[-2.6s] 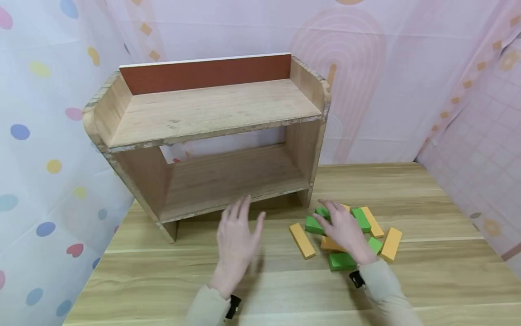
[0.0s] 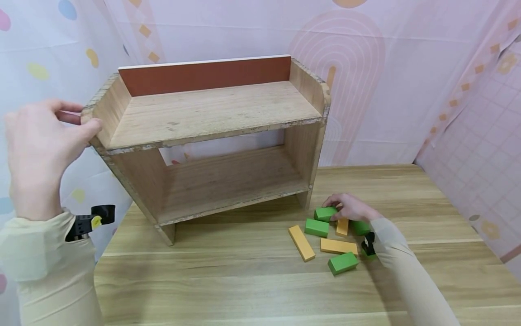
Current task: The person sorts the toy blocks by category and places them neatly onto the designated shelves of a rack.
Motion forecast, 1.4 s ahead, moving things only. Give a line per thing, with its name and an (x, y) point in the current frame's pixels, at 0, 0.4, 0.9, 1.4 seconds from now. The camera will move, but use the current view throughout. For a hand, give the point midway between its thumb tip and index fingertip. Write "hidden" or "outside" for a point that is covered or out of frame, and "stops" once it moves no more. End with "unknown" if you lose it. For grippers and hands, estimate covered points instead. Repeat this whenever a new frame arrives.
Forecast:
green rectangular block: (326, 215) (324, 212) (320, 201) (312, 187)
right hand: (314, 212) (312, 209) (309, 200) (301, 187)

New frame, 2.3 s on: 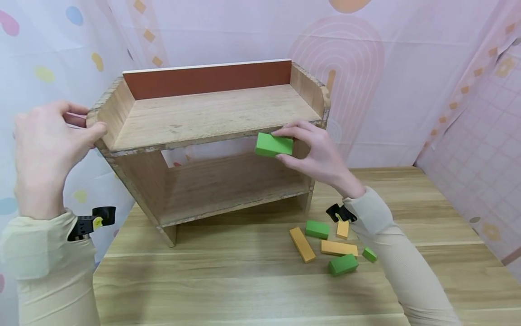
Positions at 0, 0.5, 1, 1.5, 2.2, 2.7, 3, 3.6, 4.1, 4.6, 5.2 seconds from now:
green rectangular block: (274, 146) (245, 121) (221, 116) (220, 117) (197, 117) (189, 118) (175, 117) (157, 116) stops
right hand: (263, 147) (236, 121) (213, 115) (213, 117) (189, 123) (179, 134) (165, 135) (147, 139) (168, 145) (229, 173) (286, 199)

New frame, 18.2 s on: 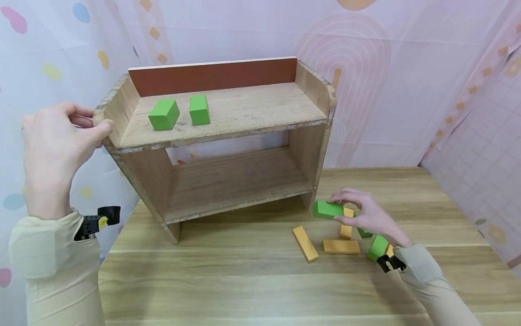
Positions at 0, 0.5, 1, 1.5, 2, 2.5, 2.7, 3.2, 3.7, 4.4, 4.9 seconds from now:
green rectangular block: (328, 210) (317, 188) (296, 153) (271, 119) (253, 116) (249, 115) (242, 114) (237, 111) (232, 107) stops
right hand: (318, 210) (308, 189) (289, 154) (265, 119) (244, 117) (244, 124) (238, 125) (227, 127) (218, 126) (246, 144) (286, 169)

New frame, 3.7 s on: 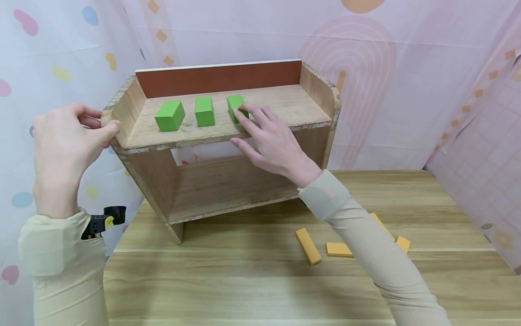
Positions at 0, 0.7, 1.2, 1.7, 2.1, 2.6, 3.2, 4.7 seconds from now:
green rectangular block: (368, 229) (368, 229) (368, 229) (368, 229) (368, 229) (366, 227) (362, 232) (340, 192)
right hand: (223, 127) (250, 145) (290, 171) (325, 194) (349, 204) (352, 221) (346, 227) (329, 190)

